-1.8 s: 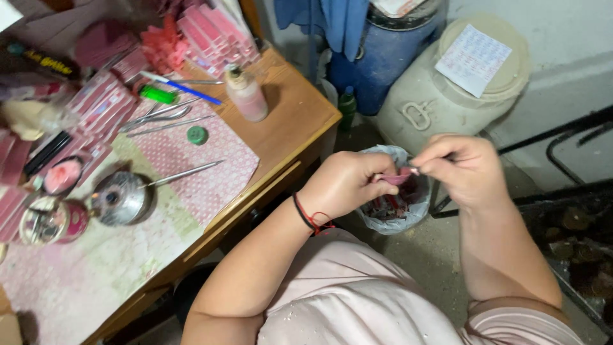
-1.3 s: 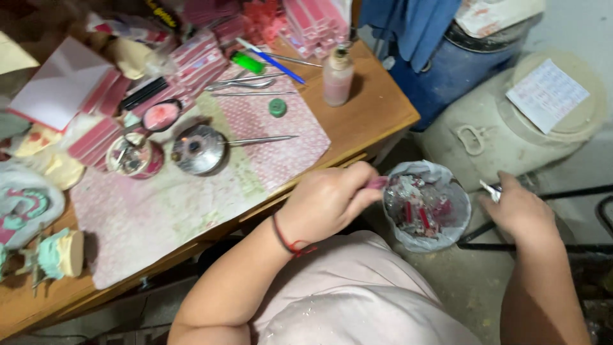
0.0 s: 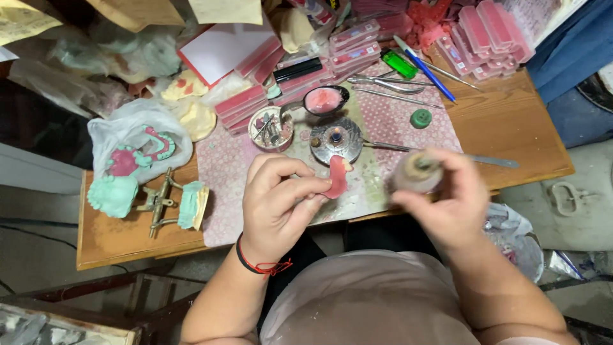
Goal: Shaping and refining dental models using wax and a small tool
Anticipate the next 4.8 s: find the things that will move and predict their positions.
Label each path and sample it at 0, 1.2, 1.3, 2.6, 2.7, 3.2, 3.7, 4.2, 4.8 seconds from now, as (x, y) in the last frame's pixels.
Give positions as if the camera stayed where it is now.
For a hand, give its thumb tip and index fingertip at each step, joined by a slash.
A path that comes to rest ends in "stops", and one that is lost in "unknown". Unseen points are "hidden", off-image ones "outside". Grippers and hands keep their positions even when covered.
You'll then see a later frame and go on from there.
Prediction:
pink wax denture: (336, 177) (309, 187) (313, 188) (319, 194) (320, 193) (326, 191) (331, 191) (327, 190) (322, 187)
plastic alcohol torch bottle: (416, 174) (385, 194) (386, 193) (382, 203) (385, 203) (372, 209) (373, 207) (374, 205) (385, 206)
left hand: (326, 191)/(329, 185) (314, 199)/(305, 189) (322, 200)/(312, 187) (324, 201)/(320, 196) (317, 198)/(321, 194) (326, 200)/(322, 198) (334, 202)/(327, 201) (329, 207)/(322, 207) (315, 201)/(318, 201)
right hand: (393, 196)/(434, 156) (369, 216)/(399, 172) (373, 216)/(401, 170) (366, 229)/(393, 182) (373, 228)/(400, 180) (355, 232)/(387, 187) (355, 227)/(384, 182) (358, 224)/(385, 182) (369, 227)/(398, 182)

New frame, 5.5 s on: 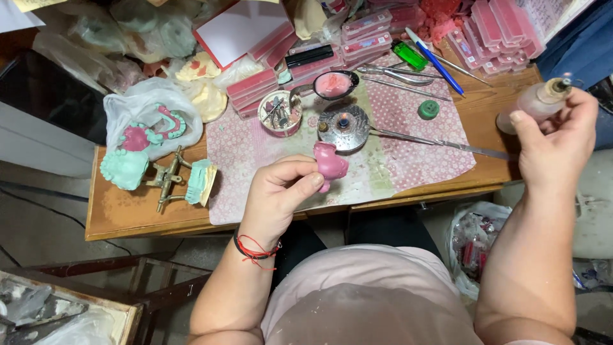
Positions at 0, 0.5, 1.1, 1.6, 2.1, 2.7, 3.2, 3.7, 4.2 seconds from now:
pink wax denture: (329, 164) (331, 162) (337, 171) (390, 165) (571, 184) outside outside outside outside
flat-handled steel scalpel: (485, 151) (485, 151) (470, 149) (479, 150) hidden hidden hidden hidden outside
left hand: (323, 177)/(329, 181) (322, 175)/(327, 173) (345, 180)/(335, 180) (386, 168)/(384, 164) (555, 177)/(524, 195) outside outside outside outside
right hand: (516, 109)/(557, 93) (549, 122)/(583, 116) (488, 162)/(475, 149) (490, 161)/(484, 145) (557, 206)/(552, 212) outside outside outside outside

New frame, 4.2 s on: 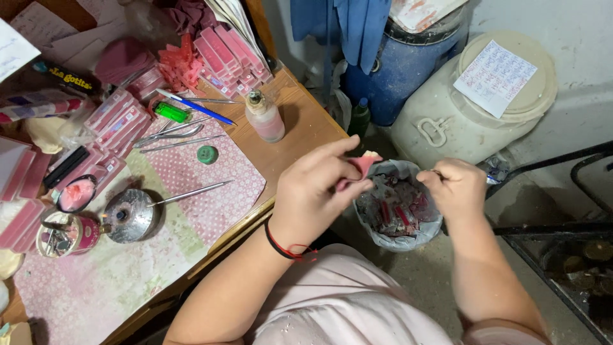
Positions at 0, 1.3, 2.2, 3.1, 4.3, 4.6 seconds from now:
pink wax denture: (364, 164) (96, 282) outside (45, 285) (51, 279) (54, 278)
plastic alcohol torch bottle: (264, 117) (264, 117) (260, 119) (238, 130) stops
flat-handled steel scalpel: (438, 175) (96, 241) (67, 254) stops
slim metal wax spatula: (192, 194) (192, 194) (192, 194) (189, 195) (156, 196) (153, 197)
left hand: (369, 182)/(354, 184) (116, 287)/(102, 287) outside/(6, 339) (55, 298)/(51, 298) (59, 290)/(59, 290) (62, 290)/(62, 290)
right hand: (421, 178)/(448, 190) (207, 184)/(195, 182) (260, 124)/(271, 93) (201, 190)/(193, 196) (147, 200)/(143, 194) (148, 196)/(144, 194)

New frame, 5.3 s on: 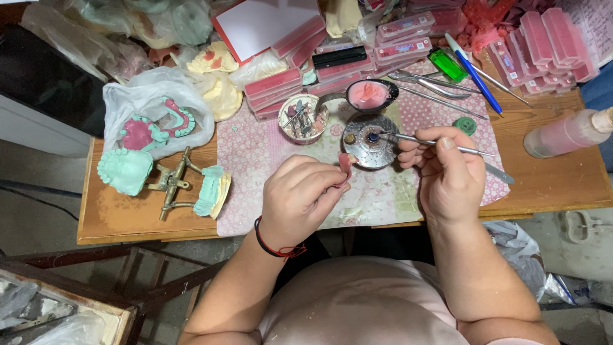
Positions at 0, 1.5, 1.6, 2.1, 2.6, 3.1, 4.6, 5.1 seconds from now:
pink wax denture: (346, 165) (345, 166) (345, 166) (344, 165) (348, 172) stops
slim metal wax spatula: (439, 145) (443, 121) (443, 120) (435, 141) (438, 144) (436, 146) (421, 190) (421, 197)
left hand: (345, 177)/(346, 180) (343, 178)/(344, 181) (343, 178)/(344, 181) (343, 178)/(344, 181) (344, 183)/(348, 185) (341, 184)/(347, 184) (339, 187)/(345, 185) (338, 188)/(344, 185)
right hand: (444, 141)/(421, 135) (442, 119)/(424, 110) (443, 119)/(423, 109) (446, 137)/(424, 133) (442, 140)/(421, 136) (440, 142)/(419, 138) (428, 199)/(407, 191) (424, 207)/(403, 198)

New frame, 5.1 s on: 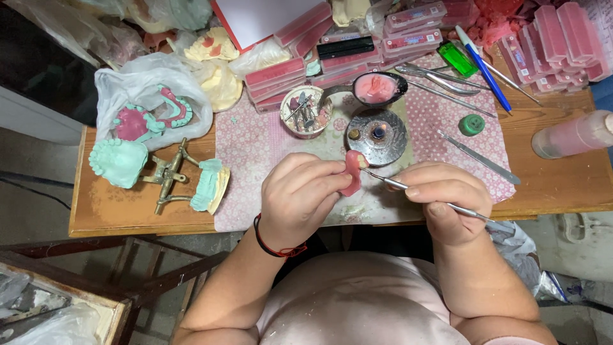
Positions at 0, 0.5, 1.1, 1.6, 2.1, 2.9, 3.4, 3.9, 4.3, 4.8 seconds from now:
pink wax denture: (352, 172) (353, 173) (351, 175) (354, 175) (355, 175) (352, 174) (351, 172) (337, 179) stops
slim metal wax spatula: (431, 196) (434, 198) (435, 194) (428, 202) (421, 203) (434, 205) (442, 194) (392, 211) stops
left hand: (343, 185)/(349, 182) (344, 182)/(349, 184) (344, 181)/(348, 187) (345, 184)/(351, 186) (345, 183)/(351, 184) (342, 185)/(347, 185) (345, 182)/(345, 187) (351, 187)/(336, 185) stops
right hand: (432, 207)/(409, 196) (441, 208)/(416, 197) (447, 202)/(420, 195) (434, 213)/(406, 197) (425, 221)/(401, 199) (446, 217)/(418, 202) (454, 206)/(426, 192) (386, 219)/(378, 203) (385, 228)/(375, 205) (386, 227)/(377, 202)

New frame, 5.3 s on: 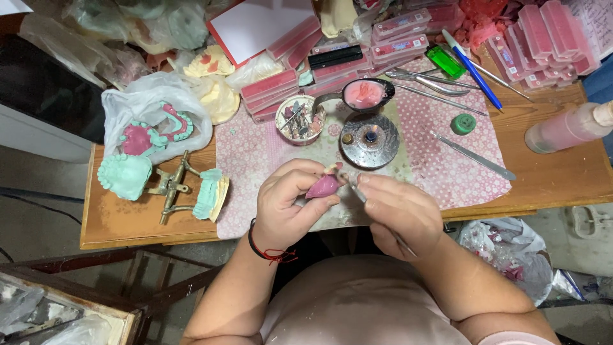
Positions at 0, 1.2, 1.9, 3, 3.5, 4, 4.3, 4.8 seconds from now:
pink wax denture: (325, 183) (322, 182) (330, 177) (337, 179) (336, 180) (335, 184) (333, 188) (329, 184)
slim metal wax spatula: (379, 215) (407, 185) (417, 167) (399, 211) (391, 209) (384, 215) (387, 210) (386, 206)
left hand: (340, 195)/(326, 190) (340, 193)/(325, 191) (336, 189)/(332, 185) (342, 189)/(339, 187) (339, 190)/(337, 187) (342, 196)/(338, 194) (341, 201)/(336, 197) (336, 200)/(332, 194)
right hand: (372, 229)/(362, 204) (400, 179)/(386, 169) (412, 162)/(402, 160) (389, 219)/(374, 202) (386, 221)/(371, 199) (380, 229)/(365, 208) (384, 225)/(372, 198) (380, 216)/(368, 188)

